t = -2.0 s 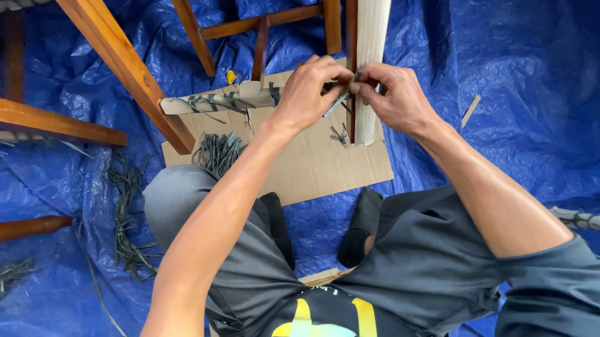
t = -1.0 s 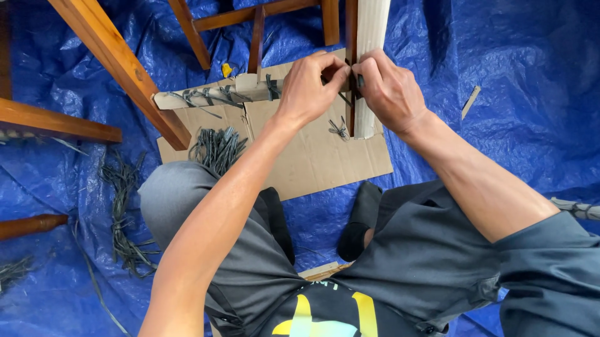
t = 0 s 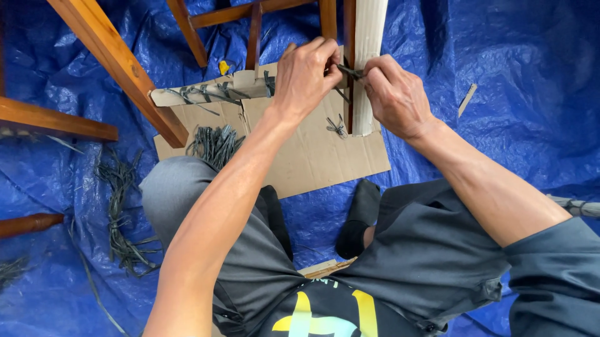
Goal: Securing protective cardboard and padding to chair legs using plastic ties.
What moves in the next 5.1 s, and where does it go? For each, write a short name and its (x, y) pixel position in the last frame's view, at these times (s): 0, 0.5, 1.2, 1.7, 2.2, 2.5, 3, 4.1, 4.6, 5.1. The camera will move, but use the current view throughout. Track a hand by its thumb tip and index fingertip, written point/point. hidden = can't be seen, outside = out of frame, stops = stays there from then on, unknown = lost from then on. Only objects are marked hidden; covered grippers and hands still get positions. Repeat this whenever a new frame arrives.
grey plastic tie: hidden hidden hidden hidden (308, 109) (331, 82) (408, 70) (366, 80) (364, 81) (350, 81)
grey plastic tie: hidden hidden hidden hidden hidden (354, 150) (447, 146) hidden hidden (408, 114)
left hand: (336, 66)/(333, 61) (295, 91)/(289, 86) (236, 179)/(232, 174) (223, 176)/(224, 177) (304, 144)/(294, 136) (331, 54)/(316, 37) (317, 113)/(312, 102) (326, 102)/(318, 110) (355, 91)/(348, 76) (356, 80)/(349, 76)
right hand: (367, 84)/(371, 80) (333, 88)/(342, 77) (299, 88)/(305, 90) (310, 88)/(320, 88) (322, 66)/(329, 78) (339, 71)/(320, 87) (413, 68)/(407, 78) (378, 81)/(384, 90) (376, 84)/(382, 96) (391, 83)/(387, 97)

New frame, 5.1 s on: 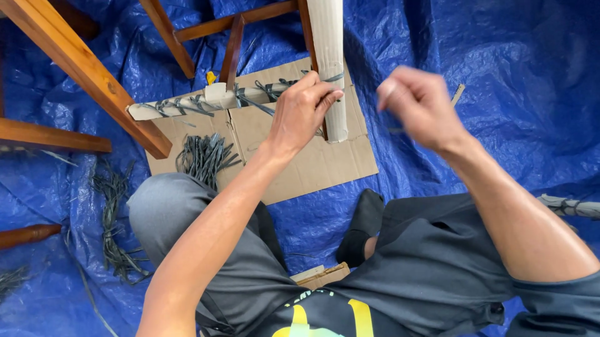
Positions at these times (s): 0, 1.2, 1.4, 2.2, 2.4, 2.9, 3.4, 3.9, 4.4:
grey plastic tie: (336, 96) (323, 100) (331, 100) (342, 106) (343, 106) (339, 98) (325, 114) (335, 113) (340, 101)
grey plastic tie: (396, 129) (332, 185) stops
left hand: (341, 96)/(335, 91) (292, 117)/(285, 118) (311, 128)/(302, 129) (341, 105)/(332, 107) (342, 108)/(332, 110) (326, 106)/(333, 91) (314, 100)/(323, 96) (331, 102)/(334, 117) (312, 105)/(312, 115)
right hand: (376, 99)/(374, 112) (344, 110)/(345, 105) (344, 108)/(347, 102) (335, 110)/(338, 104) (334, 109)/(335, 102) (337, 99)/(333, 99) (334, 108)/(335, 105) (343, 114)/(344, 109) (366, 104)/(363, 99)

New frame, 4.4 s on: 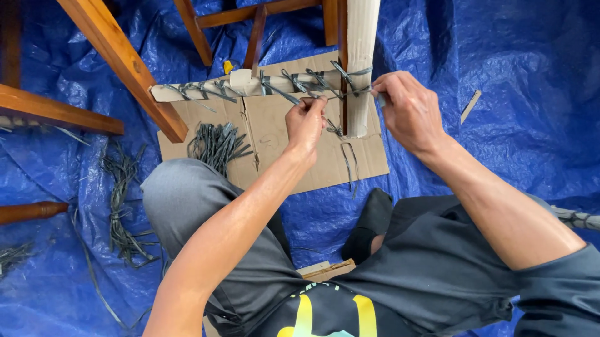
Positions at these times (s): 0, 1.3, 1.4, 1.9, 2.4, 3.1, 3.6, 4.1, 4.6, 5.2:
grey plastic tie: (352, 93) (348, 99) (347, 101) (343, 106) (340, 105) (345, 104) (344, 108) (343, 108) (349, 112) (350, 93)
left hand: (323, 97)/(323, 107) (345, 99)/(341, 99) (346, 100)/(340, 100) (339, 112)/(337, 103) (336, 117)/(332, 113) (344, 99)/(339, 101) (340, 115)/(345, 102) (343, 114)/(347, 102) (347, 114)/(344, 110) (343, 98)/(350, 88)
right hand: (379, 97)/(377, 91) (358, 104)/(356, 94) (357, 106)/(355, 97) (356, 106)/(354, 100) (355, 106)/(356, 101) (349, 111)/(351, 106) (353, 115)/(348, 109) (355, 118)/(351, 111) (356, 114)/(359, 107) (356, 98)/(365, 97)

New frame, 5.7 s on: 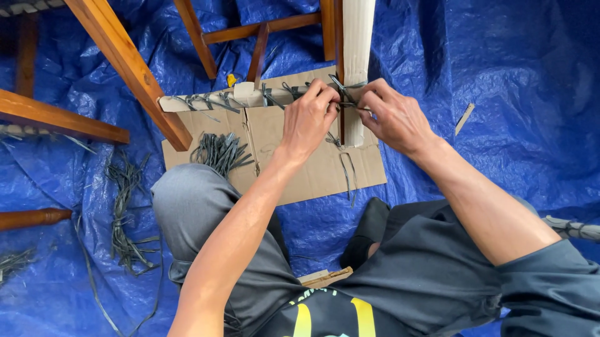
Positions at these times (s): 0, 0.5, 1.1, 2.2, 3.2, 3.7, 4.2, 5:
grey plastic tie: (349, 105) (349, 91) stops
grey plastic tie: (349, 172) (349, 172) (349, 172) (349, 172) (349, 172) (349, 172) (329, 138) hidden
left hand: (333, 104)/(334, 99) (335, 106)/(337, 90) (230, 160)/(225, 152) (163, 222)/(159, 221) (168, 233)/(158, 229) unknown
right hand: (361, 113)/(366, 105) (389, 112)/(398, 99) (531, 280)/(543, 279) (408, 123)/(426, 115) (397, 103)/(407, 87) (341, 161)/(357, 148) (346, 157)/(354, 150) (319, 175)/(330, 176)

